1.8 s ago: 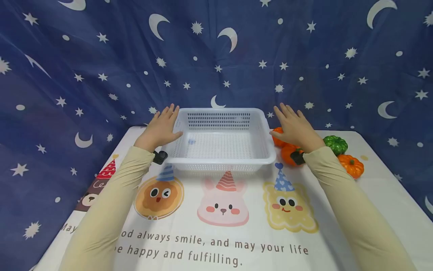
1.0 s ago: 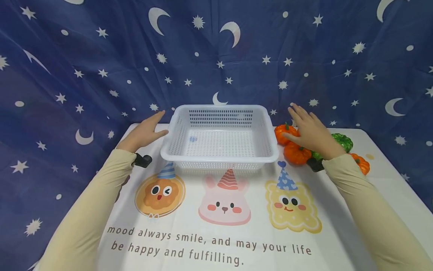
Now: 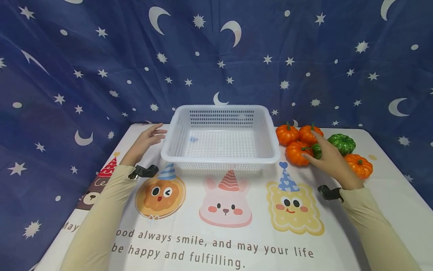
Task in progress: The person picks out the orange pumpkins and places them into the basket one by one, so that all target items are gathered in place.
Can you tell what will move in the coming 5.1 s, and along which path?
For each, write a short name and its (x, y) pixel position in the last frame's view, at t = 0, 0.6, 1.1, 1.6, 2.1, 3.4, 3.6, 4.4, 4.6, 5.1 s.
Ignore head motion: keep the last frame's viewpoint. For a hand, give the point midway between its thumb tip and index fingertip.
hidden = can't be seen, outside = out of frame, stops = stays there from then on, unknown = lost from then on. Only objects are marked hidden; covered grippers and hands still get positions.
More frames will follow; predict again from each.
right hand: (305, 142) (305, 150) (304, 153) (303, 153) (300, 152) (293, 156) stops

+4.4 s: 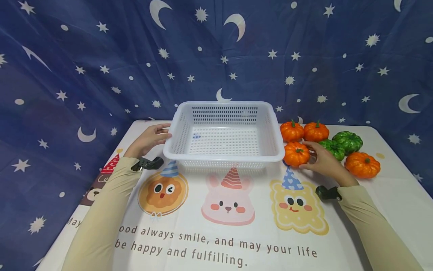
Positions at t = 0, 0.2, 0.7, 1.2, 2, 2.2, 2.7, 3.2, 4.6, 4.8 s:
small orange pumpkin: (296, 154) (296, 154) (295, 154) (300, 148) (304, 129) (300, 122) (283, 112) (265, 108) (213, 116) (207, 120)
right hand: (300, 155) (299, 155) (298, 155) (305, 148) (308, 129) (305, 122) (288, 112) (270, 107) (216, 115) (210, 119)

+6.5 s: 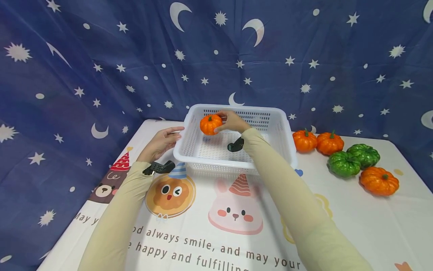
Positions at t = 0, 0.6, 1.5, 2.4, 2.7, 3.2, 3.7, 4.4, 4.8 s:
small orange pumpkin: (211, 125) (213, 131) (214, 133) (211, 133) stops

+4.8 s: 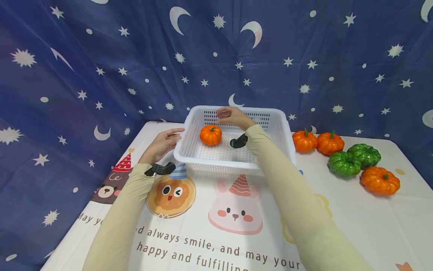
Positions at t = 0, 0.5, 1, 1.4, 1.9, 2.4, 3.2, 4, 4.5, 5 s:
right hand: (216, 118) (221, 113) (229, 114) (244, 117) (267, 122) (288, 123) (303, 123) (307, 129) (309, 131) (308, 133)

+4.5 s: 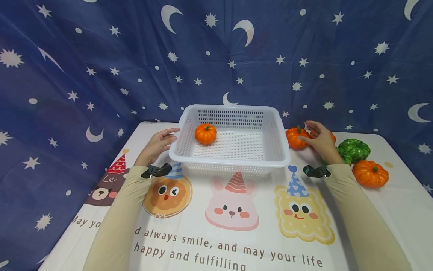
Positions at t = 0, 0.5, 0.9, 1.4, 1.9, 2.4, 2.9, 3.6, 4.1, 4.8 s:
right hand: (302, 128) (301, 129) (301, 131) (301, 132) (300, 134) (302, 134) (300, 136) stops

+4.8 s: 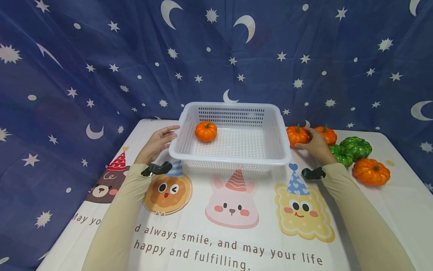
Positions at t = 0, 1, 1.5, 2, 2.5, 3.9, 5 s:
small orange pumpkin: (297, 136) (297, 136) (296, 136) (296, 136) (296, 136) (304, 119) (298, 99)
right hand: (299, 136) (299, 135) (298, 136) (297, 136) (297, 135) (307, 118) (302, 99)

